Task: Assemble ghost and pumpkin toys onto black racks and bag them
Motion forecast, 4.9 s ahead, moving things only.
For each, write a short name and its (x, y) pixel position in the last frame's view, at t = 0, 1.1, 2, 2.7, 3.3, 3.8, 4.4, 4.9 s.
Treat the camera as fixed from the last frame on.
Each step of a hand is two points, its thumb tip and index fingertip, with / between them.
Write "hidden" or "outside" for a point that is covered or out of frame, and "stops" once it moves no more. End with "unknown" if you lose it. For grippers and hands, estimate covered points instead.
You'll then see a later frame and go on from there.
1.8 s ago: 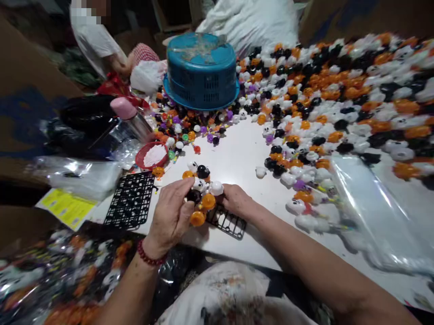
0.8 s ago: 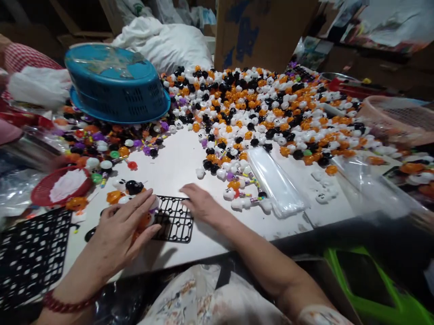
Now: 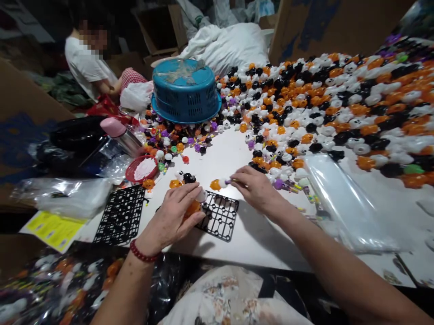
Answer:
black plastic grid rack: (217, 215) (218, 212) (217, 218) (217, 218) (216, 215) (216, 215) (215, 219) (209, 229)
orange pumpkin toy with purple collar: (217, 184) (200, 199) (200, 199) (200, 199) (200, 199) (200, 199) (200, 199) (192, 206)
white ghost toy with red collar: hidden (278, 203) (211, 182) (205, 184) (207, 184) (202, 183) (204, 184) (200, 186)
left hand: (201, 213)/(205, 189) (200, 209)/(205, 187) (201, 209)/(206, 186) (200, 209)/(204, 184) (200, 208)/(204, 184) (198, 208)/(201, 182) (175, 220)/(163, 198) (187, 207)/(192, 189)
right hand: (232, 182)/(227, 182) (296, 203)/(292, 200) (210, 192)/(207, 188) (210, 192)/(206, 189) (206, 193)/(203, 192) (210, 192)/(205, 193) (211, 196)/(207, 188) (201, 201)/(193, 191)

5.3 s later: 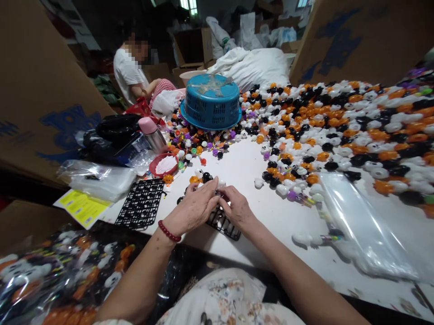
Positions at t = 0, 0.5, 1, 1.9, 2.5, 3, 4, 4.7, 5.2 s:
black plastic grid rack: (224, 224) (224, 218) (222, 220) (242, 207) stops
white ghost stick toy: (302, 239) (302, 239) (302, 239) (285, 230) (272, 223) (231, 231) (229, 213) stops
white ghost toy with black collar: hidden hidden (341, 245) (341, 245) (341, 245) (341, 245) (341, 245) (338, 239) (307, 229)
left hand: (215, 199)/(221, 182) (190, 206)/(186, 182) (171, 184)/(188, 181) (176, 209)/(180, 196) (217, 224)/(229, 212) (218, 221)/(228, 210) (221, 218)/(229, 207) (232, 223)/(245, 211) (223, 220)/(236, 210)
right hand: (220, 198)/(215, 192) (229, 200)/(229, 187) (222, 195)/(217, 191) (299, 239)/(289, 226) (284, 229)/(280, 227) (246, 228)/(240, 224) (228, 222)/(226, 215) (341, 229)/(324, 219) (300, 222)/(297, 221)

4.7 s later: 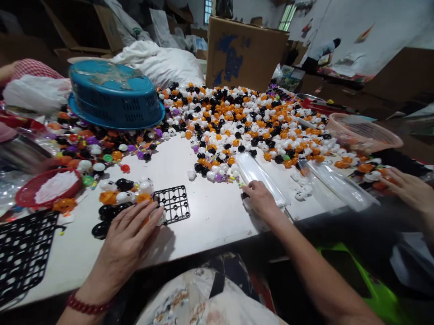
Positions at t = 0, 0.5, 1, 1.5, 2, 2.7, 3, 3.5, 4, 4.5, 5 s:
white ghost toy with black collar: (248, 202) (229, 204) (157, 205) (149, 198) (140, 191) (140, 191) (140, 191) (140, 191) (140, 191) (140, 191) hidden
white ghost toy with purple collar: (212, 176) (212, 176) (212, 176) (212, 176) (212, 176) (177, 198) (162, 203) (153, 205) hidden hidden hidden
white ghost toy with orange collar: hidden hidden hidden hidden hidden hidden hidden hidden hidden (215, 171) (209, 159)
left hand: (159, 228)/(165, 210) (148, 229)/(158, 212) (144, 232)/(156, 214) (143, 228)/(156, 208) (145, 226)/(154, 209) (146, 230)/(153, 212) (146, 230)/(153, 210) (145, 226)/(151, 206) (150, 221)/(158, 199) (152, 220)/(156, 201) (148, 218)/(153, 201)
right hand: (249, 195)/(240, 191) (225, 200)/(224, 200) (159, 205)/(155, 201) unknown

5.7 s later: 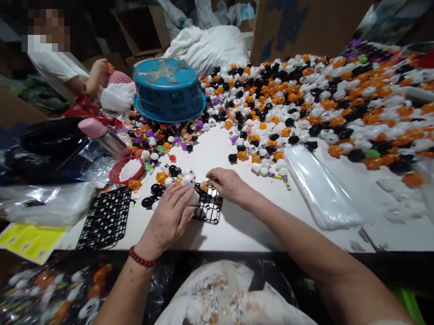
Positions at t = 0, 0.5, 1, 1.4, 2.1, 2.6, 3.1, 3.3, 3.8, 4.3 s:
white ghost toy with orange collar: (202, 186) (193, 180) hidden hidden hidden hidden hidden hidden hidden hidden
white ghost stick toy: (256, 168) (256, 168) (256, 168) (233, 176) (205, 178) (200, 180) (199, 183) stops
left hand: (192, 208)/(199, 191) (193, 207)/(198, 188) (195, 205)/(199, 188) (194, 206)/(198, 189) (193, 206)/(198, 188) (191, 204)/(195, 185) (197, 205)/(201, 183) (199, 204)/(201, 182) (204, 206)/(204, 183) (230, 221)/(233, 204)
right hand: (210, 182)/(206, 179) (194, 184)/(186, 178) (268, 173)/(265, 172) (253, 183)/(249, 185) (198, 192)/(199, 191) (198, 194)/(195, 191) (200, 197)/(196, 196) (200, 196)/(196, 194) (267, 155)/(267, 156) (256, 162)/(251, 158)

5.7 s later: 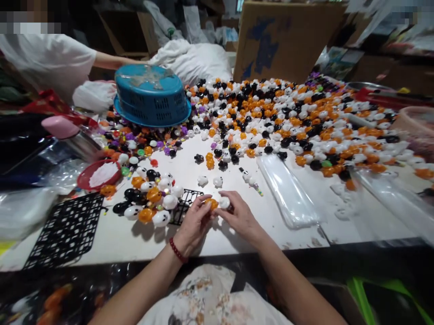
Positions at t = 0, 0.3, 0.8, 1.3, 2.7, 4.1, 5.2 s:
white ghost toy with green-tipped stick: (251, 180) (251, 180) (251, 180) (251, 180) (251, 180) (243, 173) (184, 176)
orange pumpkin toy with white collar: (213, 204) (211, 209) (212, 211) (214, 217) (191, 188) hidden hidden
left hand: (211, 202)/(211, 197) (209, 208)/(209, 204) (215, 215)/(213, 207) (216, 217)/(217, 219) (168, 205)/(173, 193) (177, 189)/(180, 179) (178, 187)/(182, 176)
right hand: (217, 209)/(217, 196) (226, 219)/(220, 203) (227, 222)/(221, 208) (223, 222)/(216, 220) (197, 179)/(196, 175) (244, 184)/(243, 186) (184, 190)/(181, 189)

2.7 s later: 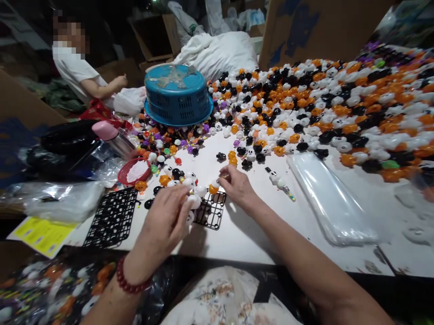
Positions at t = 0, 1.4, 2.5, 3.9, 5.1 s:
white ghost toy with green-tipped stick: (279, 182) (271, 173) (207, 176) hidden (191, 184)
left hand: (192, 207)/(197, 194) (200, 189)/(202, 178) (201, 187)/(205, 175) (203, 183)/(206, 176) (208, 237)/(211, 219)
right hand: (220, 179)/(218, 174) (272, 186)/(271, 188) (206, 188)/(203, 187) (203, 191)/(200, 188) (222, 169)/(218, 164)

